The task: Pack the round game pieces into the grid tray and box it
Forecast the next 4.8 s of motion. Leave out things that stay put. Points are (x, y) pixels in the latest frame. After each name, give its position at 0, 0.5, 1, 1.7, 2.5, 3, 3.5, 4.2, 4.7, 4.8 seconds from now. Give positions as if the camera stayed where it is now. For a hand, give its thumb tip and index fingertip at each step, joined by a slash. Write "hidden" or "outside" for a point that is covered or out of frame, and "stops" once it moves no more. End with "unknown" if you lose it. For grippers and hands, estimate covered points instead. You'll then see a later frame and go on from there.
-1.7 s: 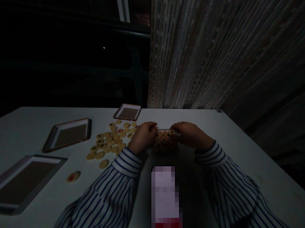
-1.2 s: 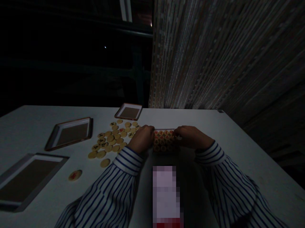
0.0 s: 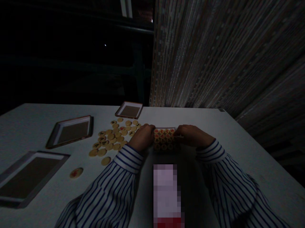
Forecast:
left hand: (155, 132)/(157, 132) (154, 131)/(157, 132) (154, 132)/(156, 133) (149, 127)/(152, 123) (136, 125)/(137, 120) (122, 135)/(123, 131) (121, 136)/(121, 133) (120, 137)/(121, 134) stops
right hand: (177, 139)/(175, 137) (178, 141)/(176, 140) (178, 141)/(176, 140) (180, 132)/(180, 134) (181, 126)/(179, 128) (183, 119)/(179, 118) (167, 107)/(163, 107) (166, 113)/(164, 112) stops

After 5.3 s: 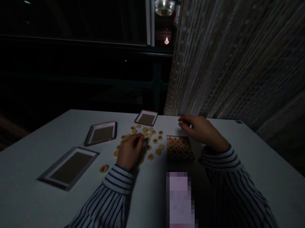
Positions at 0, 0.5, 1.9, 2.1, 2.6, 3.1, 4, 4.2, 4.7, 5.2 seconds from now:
round wooden game piece with dark character: hidden hidden (159, 130) (161, 129) (166, 130) (175, 133) (177, 133) (177, 134) (185, 134) (186, 139)
left hand: (143, 138)/(143, 136) (155, 138)/(156, 136) (159, 132)/(160, 128) (161, 132)/(162, 126) (168, 133)/(167, 126) (177, 137)/(176, 131) (176, 134)/(176, 131) (176, 134)/(176, 132) (170, 136)/(171, 132) (168, 140)/(170, 138)
right hand: (181, 124)/(179, 122) (171, 131)/(170, 131) (171, 131)/(169, 130) (172, 129)/(170, 129) (173, 129)/(170, 128) (178, 133)/(176, 132) (176, 139)/(175, 132) (176, 139)/(175, 132) (186, 138)/(185, 133) (189, 142)/(186, 139)

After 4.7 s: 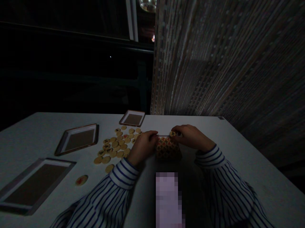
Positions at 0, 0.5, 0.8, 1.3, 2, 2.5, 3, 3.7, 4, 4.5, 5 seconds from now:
left hand: (158, 137)/(158, 133) (155, 141)/(158, 139) (155, 142)/(158, 140) (155, 142)/(158, 139) (155, 142)/(158, 139) (155, 142)/(158, 139) (154, 142)/(158, 140) (154, 142)/(158, 141) (154, 143)/(158, 141) (153, 142)/(157, 139) (153, 142)/(156, 138)
right hand: (173, 137)/(172, 133) (177, 142)/(174, 138) (177, 142)/(174, 139) (176, 143)/(174, 140) (178, 141)/(174, 142) (178, 141)/(174, 141) (179, 147)/(173, 147) (179, 146)/(174, 147) (179, 146)/(173, 147) (178, 141)/(173, 140) (178, 142)/(173, 141)

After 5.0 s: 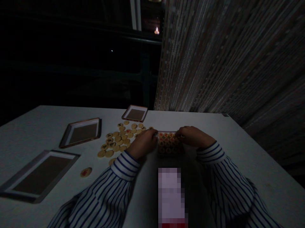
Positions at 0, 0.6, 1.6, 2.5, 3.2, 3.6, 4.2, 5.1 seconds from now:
left hand: (156, 137)/(159, 134) (145, 126)/(147, 122) (135, 121)/(136, 116) unknown
right hand: (181, 138)/(176, 137) (179, 130)/(176, 131) (179, 127)/(175, 124) (178, 126)/(174, 122) (174, 128)/(170, 125) (163, 132)/(161, 130) (146, 138)/(145, 134) (110, 148)/(115, 145)

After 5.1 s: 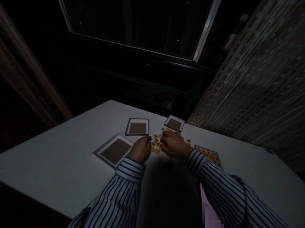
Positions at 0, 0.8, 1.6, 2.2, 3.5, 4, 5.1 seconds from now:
round wooden game piece with dark character: hidden hidden (158, 141) (159, 140) (165, 140) (179, 142) (208, 146)
left hand: (151, 141)/(152, 138) (151, 141)/(154, 139) (153, 138)/(155, 137) (159, 140)/(159, 138) (165, 140)/(164, 137) (180, 143)/(178, 139) (209, 147)/(206, 144)
right hand: (161, 145)/(162, 144) (158, 147)/(160, 143) (158, 144)/(158, 140) (159, 144)/(159, 138) (191, 142)/(185, 137) (199, 144)/(192, 139) (214, 148)/(207, 144)

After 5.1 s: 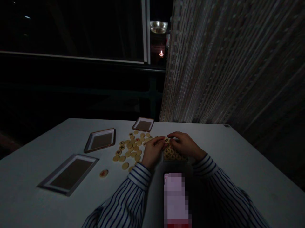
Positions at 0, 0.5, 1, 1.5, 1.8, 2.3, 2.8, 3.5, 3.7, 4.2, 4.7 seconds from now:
round wooden game piece with dark character: (167, 140) (171, 139) (170, 139) (174, 138) (176, 140) (176, 142) (175, 144) hidden hidden hidden hidden
right hand: (171, 140)/(167, 138) (172, 143)/(169, 137) (171, 143)/(168, 138) (175, 140)/(172, 136) (176, 142)/(174, 138) (178, 144)/(175, 142) (179, 147)/(176, 146) (180, 146)/(178, 148) (180, 146)/(177, 147) (181, 146)/(176, 147) (179, 142)/(175, 142)

